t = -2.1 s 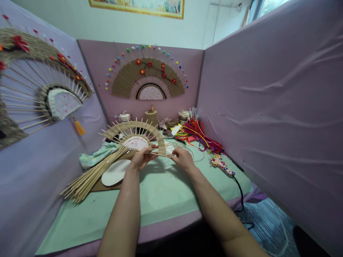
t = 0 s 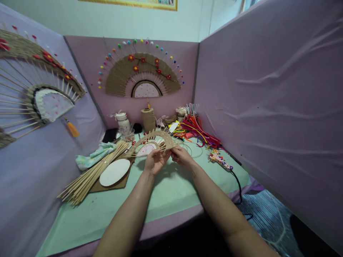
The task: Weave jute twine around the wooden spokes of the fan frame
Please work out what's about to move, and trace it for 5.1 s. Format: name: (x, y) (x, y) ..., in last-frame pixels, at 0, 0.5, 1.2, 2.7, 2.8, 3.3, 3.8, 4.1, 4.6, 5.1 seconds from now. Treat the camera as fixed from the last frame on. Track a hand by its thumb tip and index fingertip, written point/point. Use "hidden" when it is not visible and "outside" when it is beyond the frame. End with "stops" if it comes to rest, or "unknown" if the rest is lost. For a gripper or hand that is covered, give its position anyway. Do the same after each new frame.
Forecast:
woven semicircular fan frame: (149, 143) (149, 141) (139, 139) (149, 139) (150, 139) (154, 145) (155, 146) (153, 146) (150, 140) (145, 140)
jute twine strand: (185, 146) (186, 147) (183, 147) (190, 146) (190, 146) (191, 146) (190, 146) (190, 146) (178, 147) (177, 146)
left hand: (161, 151)/(163, 143) (160, 150)/(163, 143) (157, 149)/(158, 140) (159, 156)/(165, 149) (159, 157)/(165, 148) (160, 155)/(166, 147) (163, 150)/(169, 148) (171, 153)/(174, 152) (172, 156)/(173, 154) (170, 154)/(169, 151)
right hand: (171, 147)/(173, 152) (169, 150)/(169, 149) (171, 148)/(172, 148) (175, 143)/(175, 146) (175, 143)/(177, 146) (177, 143)/(176, 142) (180, 142)/(181, 142) (177, 143)/(179, 144) stops

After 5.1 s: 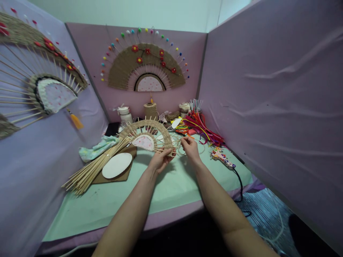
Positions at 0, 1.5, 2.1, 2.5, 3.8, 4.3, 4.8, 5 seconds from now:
woven semicircular fan frame: (147, 134) (152, 133) (159, 133) (161, 134) (164, 136) (165, 137) (169, 139) (172, 139)
jute twine strand: (180, 142) (178, 139) (179, 141) (180, 142) (185, 140) (185, 139) (189, 138) (192, 139)
left hand: (172, 150)/(171, 146) (174, 153)/(174, 143) (172, 155)/(175, 145) (172, 157)/(176, 148) (162, 163)/(169, 154) (159, 165)/(167, 158) (162, 169)/(171, 161) (166, 166)/(172, 151)
right hand: (181, 138)/(182, 141) (179, 138)/(179, 141) (179, 140)/(182, 143) (182, 140)/(183, 142) (186, 138)/(187, 142) (188, 137)/(187, 139) (190, 137)/(188, 134) (193, 136)/(191, 133)

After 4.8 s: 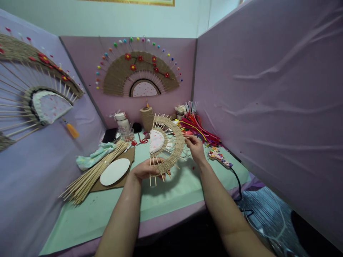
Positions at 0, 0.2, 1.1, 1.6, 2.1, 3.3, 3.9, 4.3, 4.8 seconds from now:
woven semicircular fan frame: (165, 143) (168, 142) (161, 157) (151, 163) (149, 167) (151, 170) (154, 174) (157, 175) (158, 178)
jute twine strand: (184, 140) (188, 141) (182, 142) (174, 149) (174, 151) (175, 148) (177, 146) stops
left hand: (159, 173)/(168, 164) (162, 169)/(169, 155) (155, 154)/(160, 149) (146, 160)/(150, 154) (143, 163)/(148, 156) (147, 165)/(152, 157) (150, 169)/(155, 161) (152, 160)/(157, 164) (153, 164)/(154, 162)
right hand: (185, 139)/(184, 136) (189, 138)/(187, 135) (182, 142)/(183, 142) (175, 148)/(176, 150) (174, 153)/(178, 155) (177, 147)/(178, 149) (178, 147)/(178, 148) (178, 148)/(178, 150) (179, 146)/(177, 147)

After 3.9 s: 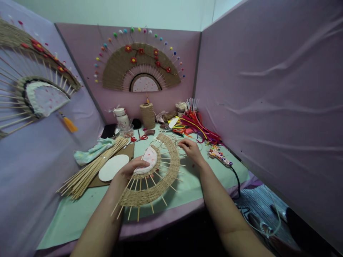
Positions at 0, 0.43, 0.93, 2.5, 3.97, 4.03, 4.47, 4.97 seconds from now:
woven semicircular fan frame: (154, 171) (157, 172) (157, 175) (156, 181) (158, 186) (158, 186) (159, 189) (163, 187)
left hand: (150, 165)/(155, 158) (152, 156)/(157, 161) (153, 161)/(154, 159) (156, 166)/(158, 164) unknown

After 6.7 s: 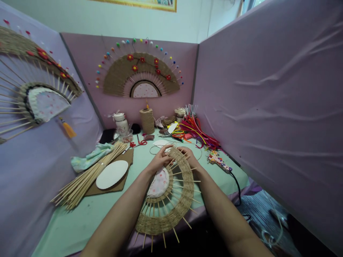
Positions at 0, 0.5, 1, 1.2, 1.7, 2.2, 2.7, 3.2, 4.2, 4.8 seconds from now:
woven semicircular fan frame: (169, 193) (167, 189) (165, 189) (164, 190) (164, 188) (161, 191) (162, 191) (164, 187) (161, 180) (161, 181)
left hand: (173, 159)/(173, 146) (169, 157)/(169, 144) (169, 157)/(169, 144) (168, 156)/(168, 144) (162, 153)/(166, 147) (160, 154)/(167, 143) (161, 154)/(167, 147) (158, 152)/(164, 142) (150, 147)/(154, 138) (149, 147)/(154, 139)
right hand: (175, 157)/(174, 155) (177, 150)/(176, 151) (181, 147)/(181, 149) (181, 147)/(180, 150) (182, 146)/(176, 152) (180, 148)/(175, 154) (179, 150)/(179, 151) (180, 149)/(176, 154) (182, 148)/(175, 154) (183, 149)/(175, 155)

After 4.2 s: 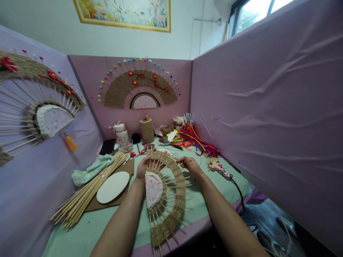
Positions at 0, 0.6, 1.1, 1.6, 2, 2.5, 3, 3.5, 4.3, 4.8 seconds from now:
woven semicircular fan frame: (164, 191) (163, 192) (163, 186) (162, 185) (165, 183) (170, 175) (164, 173) (164, 171) (163, 169) (162, 167)
jute twine strand: (176, 159) (177, 160) (179, 158) (178, 158) (178, 159) (184, 156) stops
left hand: (152, 157)/(155, 148) (151, 157)/(155, 149) (148, 155)/(152, 147) (146, 155)/(150, 146) (147, 155)/(150, 146) (157, 160)/(163, 155) (156, 162)/(160, 153) (155, 161)/(159, 152) (153, 159)/(157, 149) (151, 158)/(154, 147)
right hand: (183, 157)/(176, 163) (184, 158)/(176, 164) (183, 157)/(180, 160) (183, 155)/(178, 160) (179, 158)/(179, 163) (183, 155)/(185, 159) (185, 153)/(181, 158) (186, 154)/(183, 158) (188, 151)/(181, 156) (184, 155)/(182, 159)

